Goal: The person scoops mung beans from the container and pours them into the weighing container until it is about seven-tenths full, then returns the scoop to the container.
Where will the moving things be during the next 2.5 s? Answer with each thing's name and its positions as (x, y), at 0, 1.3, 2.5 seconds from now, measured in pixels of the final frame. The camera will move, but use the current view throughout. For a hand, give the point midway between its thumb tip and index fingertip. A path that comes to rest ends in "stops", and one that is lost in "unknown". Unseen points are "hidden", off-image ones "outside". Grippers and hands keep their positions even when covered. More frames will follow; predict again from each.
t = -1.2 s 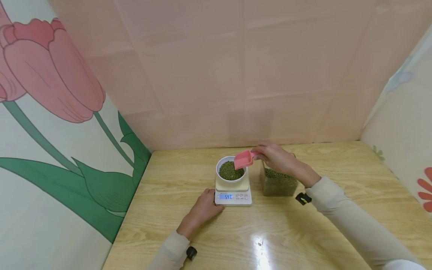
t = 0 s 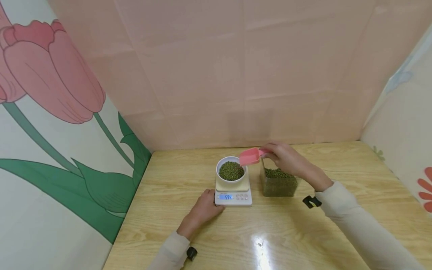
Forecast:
pink plastic scoop: (250, 156) (273, 154) (280, 171)
right hand: (269, 153) (294, 152) (295, 168)

